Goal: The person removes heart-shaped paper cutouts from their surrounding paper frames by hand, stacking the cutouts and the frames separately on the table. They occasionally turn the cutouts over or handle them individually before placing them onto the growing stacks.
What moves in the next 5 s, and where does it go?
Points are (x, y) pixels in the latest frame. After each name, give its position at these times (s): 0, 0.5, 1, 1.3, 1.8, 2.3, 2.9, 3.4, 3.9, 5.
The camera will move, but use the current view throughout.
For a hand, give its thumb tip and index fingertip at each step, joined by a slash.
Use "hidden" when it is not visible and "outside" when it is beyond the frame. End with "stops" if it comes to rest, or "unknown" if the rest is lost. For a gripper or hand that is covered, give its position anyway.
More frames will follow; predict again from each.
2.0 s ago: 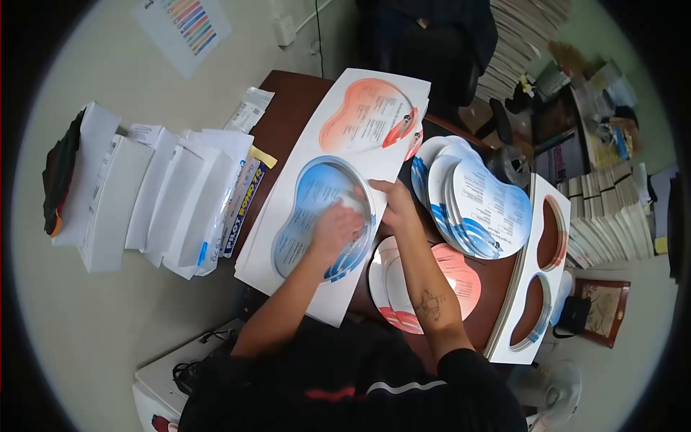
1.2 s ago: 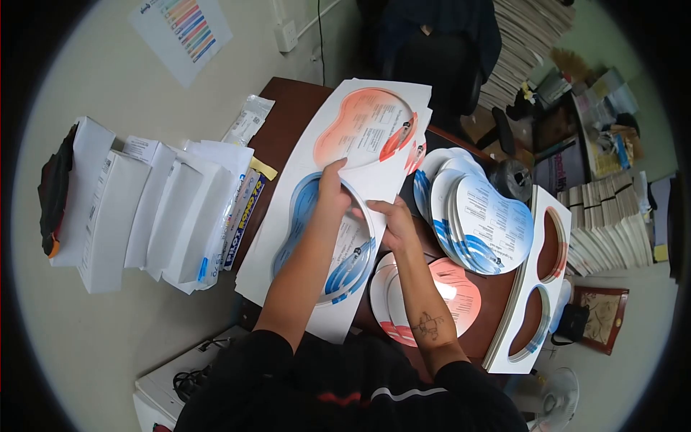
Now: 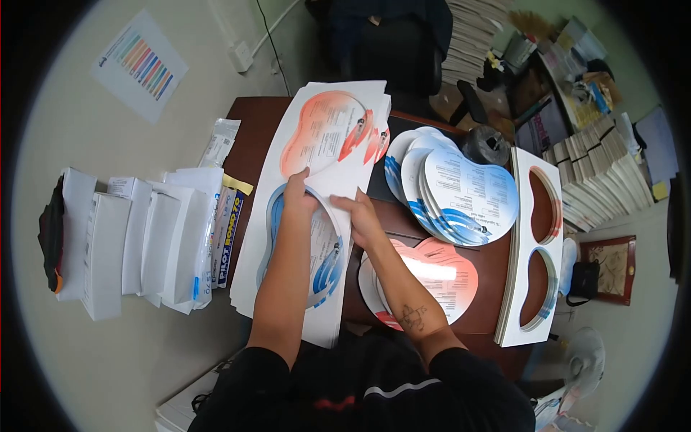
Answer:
bunch of white paper frames with heart-shaped holes: (314, 181) (309, 182) (308, 183) (308, 182) (303, 171) (304, 168) (290, 159) (297, 226) (311, 399) (560, 241)
left hand: (308, 167)/(316, 164) (304, 170)/(311, 168) (301, 171)/(309, 169) (299, 174)/(306, 175) (293, 160)/(302, 157) (292, 160)/(301, 159) (266, 153)/(280, 153) (322, 298)/(328, 282) unknown
right hand: (337, 196)/(331, 184) (343, 171)/(342, 168) (342, 159)/(340, 162) (341, 157)/(344, 164) (338, 167)/(341, 174) (342, 162)/(343, 172) (373, 164)/(377, 166) (533, 174)/(506, 245) unknown

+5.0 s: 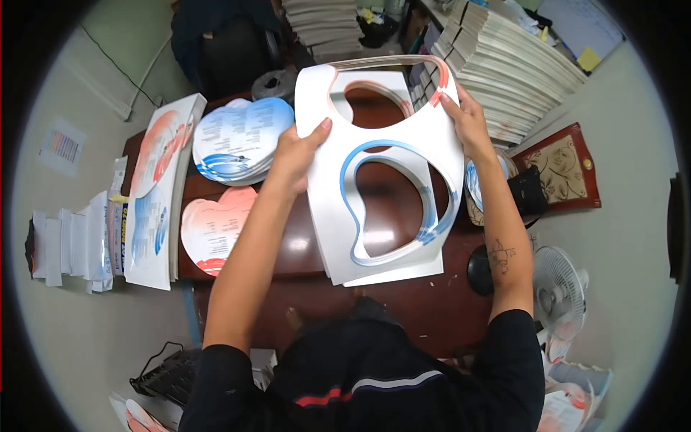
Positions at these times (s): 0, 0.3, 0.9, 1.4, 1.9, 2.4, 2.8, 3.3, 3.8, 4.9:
bunch of white paper frames with heart-shaped holes: (383, 136) (383, 130) (384, 158) (376, 156) (371, 153) stops
left hand: (329, 121)/(330, 122) (345, 108)/(345, 118) (396, 279)/(404, 239) (381, 286)/(386, 260) (347, 264)/(339, 230) (187, 246)/(181, 243) (126, 207)/(138, 213) (125, 196)/(140, 201) (127, 195)/(139, 196) (130, 183)/(143, 183)
right hand: (441, 95)/(439, 80) (441, 91)/(434, 88) (406, 229)/(400, 192) (408, 278)/(390, 252) (428, 197)/(433, 179) (279, 210)/(276, 192) (157, 161)/(164, 150) (163, 124)/(175, 118) (162, 119)/(178, 114) (151, 114)/(161, 114)

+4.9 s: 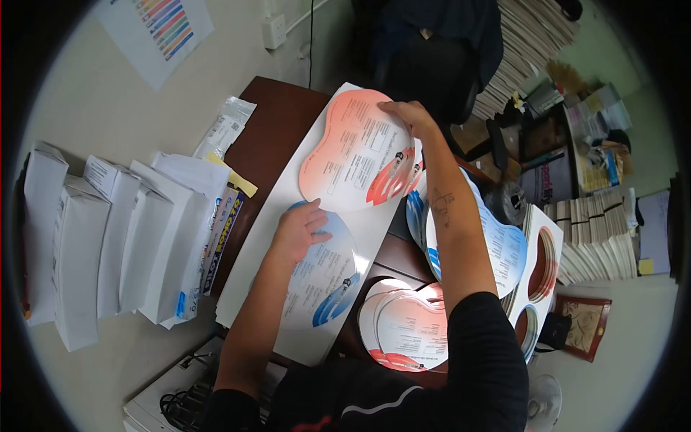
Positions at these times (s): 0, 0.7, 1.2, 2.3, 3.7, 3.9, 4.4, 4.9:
bunch of red heart-shaped cutouts: (360, 153) (366, 197) (440, 296) (395, 407) (423, 331) (424, 342) (418, 341) (418, 341)
bunch of white die-cut sheets with red and blue heart prints: (333, 218) (333, 218) (333, 218) (333, 218) (333, 218) (328, 200) (331, 201) (335, 203)
thick bunch of blue heart-shaped cutouts: (317, 270) (317, 270) (317, 270) (317, 270) (317, 270) (317, 270) (304, 269) (306, 273)
left hand: (312, 202)/(319, 204) (324, 261)/(326, 229) (410, 366)/(420, 333) outside (343, 359)/(328, 352) (267, 346)/(241, 338) (235, 319)/(212, 300) (230, 320)/(214, 301)
right hand: (382, 107)/(387, 115) (466, 215)/(464, 187) (518, 327)/(515, 307) (464, 371)/(427, 374) (469, 355)/(474, 354) (454, 354)/(465, 344) (323, 345)/(325, 330) (321, 352)/(327, 339)

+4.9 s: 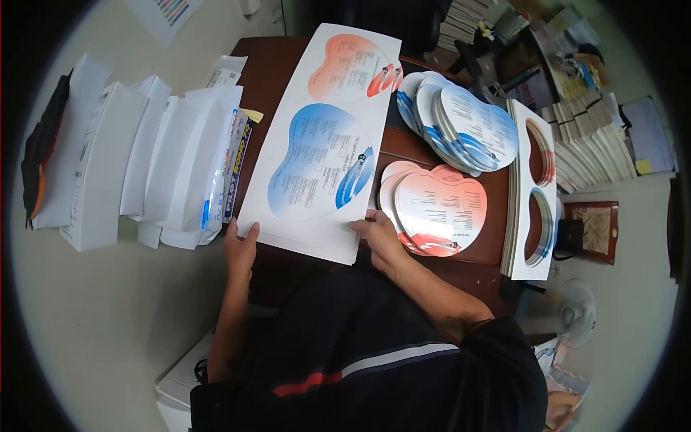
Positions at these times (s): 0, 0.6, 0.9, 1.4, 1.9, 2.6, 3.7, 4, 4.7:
thin bunch of blue heart-shaped cutouts: hidden hidden hidden hidden (444, 186) (483, 149) (475, 123) stops
thick bunch of blue heart-shaped cutouts: (322, 161) (318, 156) (318, 157) (323, 151) (321, 150) (324, 155) (308, 158) stops
left hand: (256, 225)/(237, 217) (258, 219)/(269, 205) (271, 222)/(275, 210) (260, 211)/(266, 196) (251, 208)/(259, 194) (261, 215)/(270, 202) (277, 209)/(283, 201) (268, 215)/(274, 205) (234, 204)/(250, 186)
right hand: (352, 222)/(354, 214) (357, 210)/(350, 202) (360, 203)/(353, 204) (373, 166)/(355, 165) (476, 218)/(470, 210) (501, 195)/(497, 188) (341, 187)/(334, 183) (353, 182)/(338, 182) (358, 177)/(339, 181)

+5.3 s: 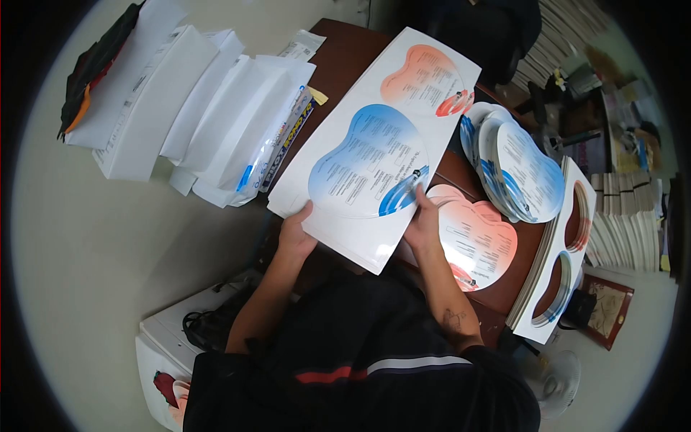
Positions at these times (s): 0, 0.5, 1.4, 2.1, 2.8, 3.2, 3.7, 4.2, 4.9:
bunch of white die-cut sheets with red and blue heart prints: (392, 110) (394, 115) (390, 112) (391, 105) (393, 110) (391, 114) (391, 112) (393, 115) (374, 114)
thick bunch of blue heart-shaped cutouts: (368, 163) (365, 168) (365, 164) (363, 163) (366, 169) (360, 172) (361, 173) (364, 174) (418, 142)
left hand: (312, 202)/(317, 190) (306, 211)/(312, 199) (301, 208)/(314, 199) (295, 207)/(313, 195) (298, 212)/(315, 203) (305, 258)/(294, 264) (337, 118)/(315, 119) (338, 125)/(319, 122) (348, 164)/(364, 151)
right hand: (415, 185)/(400, 180) (426, 162)/(407, 160) (426, 159)/(406, 155) (413, 172)/(396, 165) (397, 145)/(397, 144) (393, 151)/(389, 146) (396, 155)/(392, 149) (399, 159)/(397, 148) (477, 158)/(475, 147)

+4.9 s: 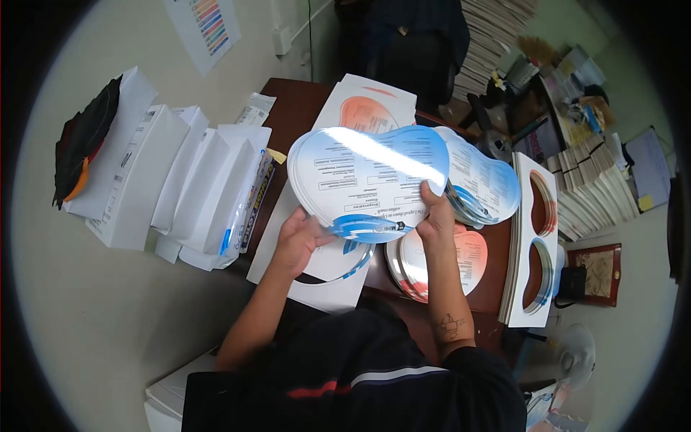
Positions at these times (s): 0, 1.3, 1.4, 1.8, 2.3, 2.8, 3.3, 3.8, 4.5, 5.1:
bunch of white die-cut sheets with red and blue heart prints: (324, 146) (324, 146) (324, 146) (324, 146) (324, 146) (324, 146) (324, 146) (324, 146) (331, 172) (339, 171)
thick bunch of blue heart-shaped cutouts: (368, 183) (466, 272) (475, 272) (478, 261) (494, 218) (504, 213) (493, 218) (496, 199) (504, 183) (492, 181)
left hand: (312, 214)/(324, 200) (472, 223)/(498, 234) (482, 224)/(504, 237) (458, 224)/(471, 224) (478, 252)/(470, 231) (486, 251)/(482, 232) (449, 233)/(442, 217) (469, 204)/(461, 191) (387, 264)/(368, 248) (378, 264)/(362, 263)
right hand: (423, 182)/(421, 173) (448, 338)/(453, 328) (456, 336)/(463, 326) (512, 301)/(526, 283) (516, 224)/(505, 214) (524, 224)/(512, 211) (503, 253)/(506, 229) (520, 202)/(519, 197) (519, 214)/(528, 204) (395, 224)/(388, 230)

